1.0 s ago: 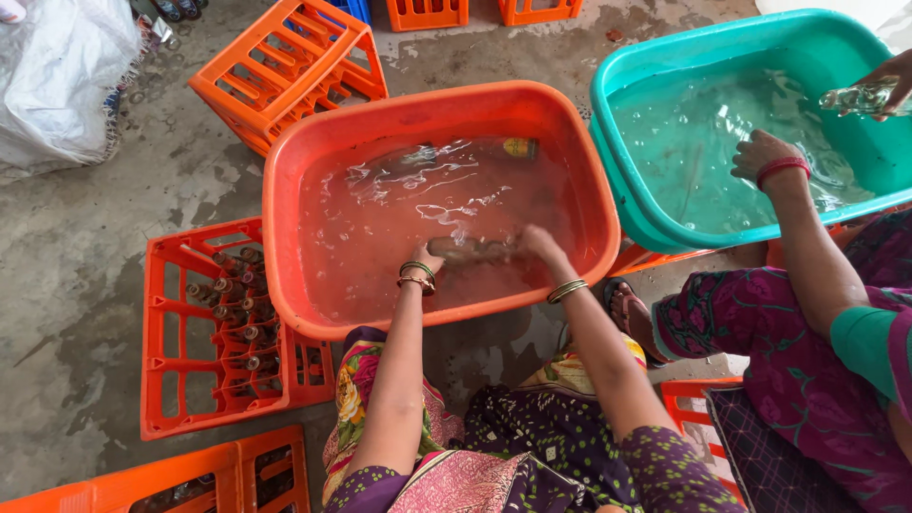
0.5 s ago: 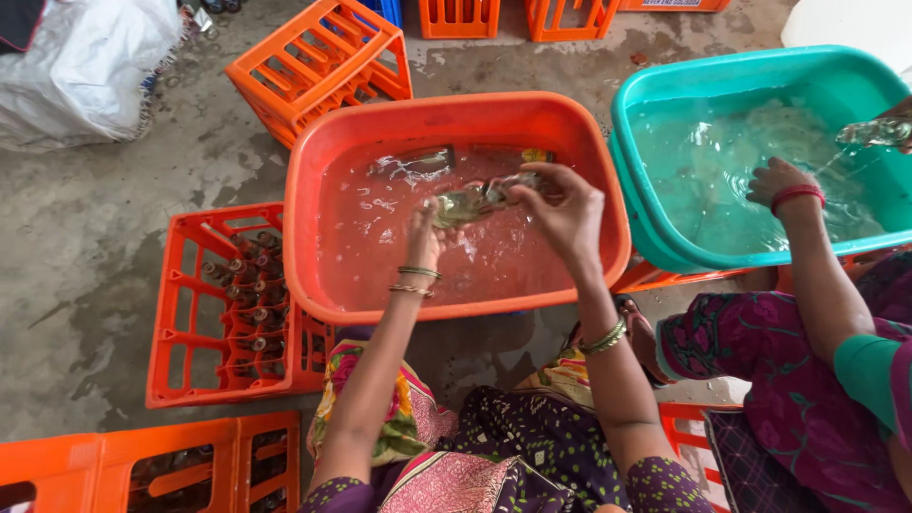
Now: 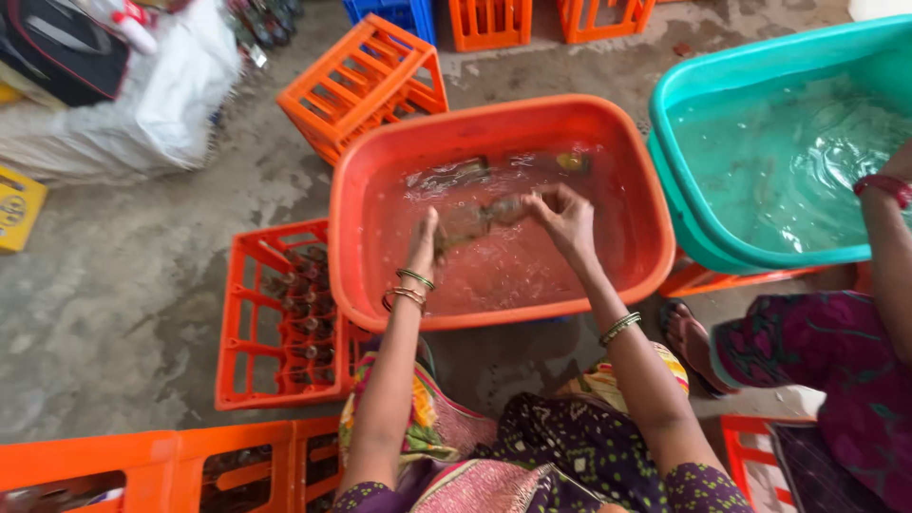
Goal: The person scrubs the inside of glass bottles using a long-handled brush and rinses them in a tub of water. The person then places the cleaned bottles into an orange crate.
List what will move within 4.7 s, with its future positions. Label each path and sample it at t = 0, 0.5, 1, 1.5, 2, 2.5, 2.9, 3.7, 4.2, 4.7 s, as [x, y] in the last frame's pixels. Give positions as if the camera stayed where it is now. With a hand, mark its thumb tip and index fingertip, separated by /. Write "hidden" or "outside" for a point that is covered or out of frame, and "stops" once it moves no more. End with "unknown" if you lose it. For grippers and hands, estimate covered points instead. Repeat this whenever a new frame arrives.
left hand: [429, 215]/[435, 221] [419, 210]/[426, 228] [441, 221]/[456, 229] [444, 212]/[462, 233] [440, 197]/[439, 214] [437, 193]/[437, 217] [438, 194]/[438, 216] [427, 194]/[435, 196] [428, 195]/[440, 194] [449, 202]/[426, 180]
right hand: [526, 202]/[532, 197] [520, 205]/[526, 203] [540, 196]/[548, 222] [523, 210]/[535, 223] [516, 243]/[531, 219] [518, 244]/[532, 224] [517, 246]/[528, 222] [512, 251]/[524, 232] [507, 257]/[514, 238] [480, 266]/[487, 251]

